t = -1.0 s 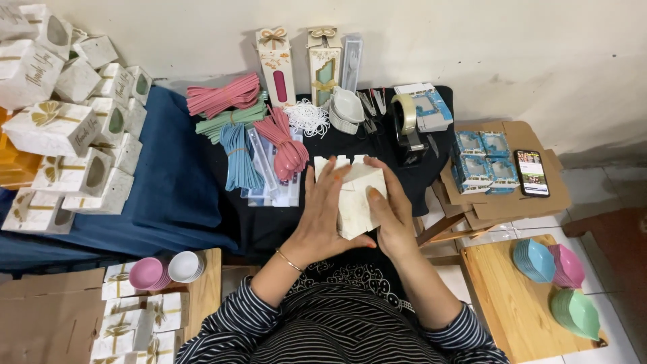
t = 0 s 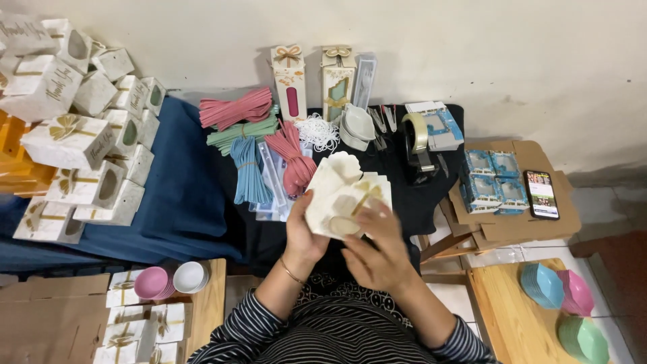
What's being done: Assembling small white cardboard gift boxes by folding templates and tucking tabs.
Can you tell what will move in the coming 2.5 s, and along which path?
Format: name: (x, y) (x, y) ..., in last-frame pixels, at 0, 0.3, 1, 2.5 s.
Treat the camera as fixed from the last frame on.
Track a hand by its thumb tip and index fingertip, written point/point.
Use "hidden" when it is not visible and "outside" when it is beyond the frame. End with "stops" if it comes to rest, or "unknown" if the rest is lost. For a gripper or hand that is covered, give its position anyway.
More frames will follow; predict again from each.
white cardboard gift box with gold bow print: (344, 202) (343, 220) (347, 206) (350, 199)
left hand: (310, 189)/(328, 176) (309, 206)/(336, 190) (327, 207)/(315, 178) (198, 275)/(205, 248)
right hand: (346, 243)/(347, 235) (354, 264)/(385, 184) (332, 227)/(369, 181) (387, 202)/(387, 192)

